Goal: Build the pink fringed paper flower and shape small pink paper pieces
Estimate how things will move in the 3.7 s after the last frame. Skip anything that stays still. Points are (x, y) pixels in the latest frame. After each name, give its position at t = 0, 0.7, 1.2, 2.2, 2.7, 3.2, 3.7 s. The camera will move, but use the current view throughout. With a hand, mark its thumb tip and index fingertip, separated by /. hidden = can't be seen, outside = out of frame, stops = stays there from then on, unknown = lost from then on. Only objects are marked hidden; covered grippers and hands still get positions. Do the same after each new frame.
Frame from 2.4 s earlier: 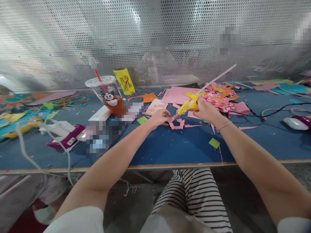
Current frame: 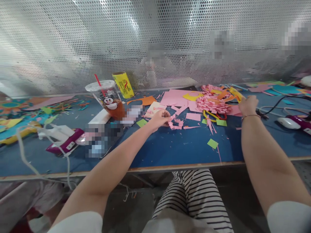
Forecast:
yellow hot glue gun: (237, 95) (234, 103) stops
pink fringed paper strip: (176, 124) (175, 113) (178, 115) (179, 116) stops
left hand: (173, 119)/(170, 117) (170, 111)/(167, 110) (174, 112)/(170, 111) (174, 114)/(173, 112) stops
right hand: (244, 99)/(245, 99) (182, 110)/(181, 113) (179, 110)/(179, 111) (179, 111)/(181, 111) stops

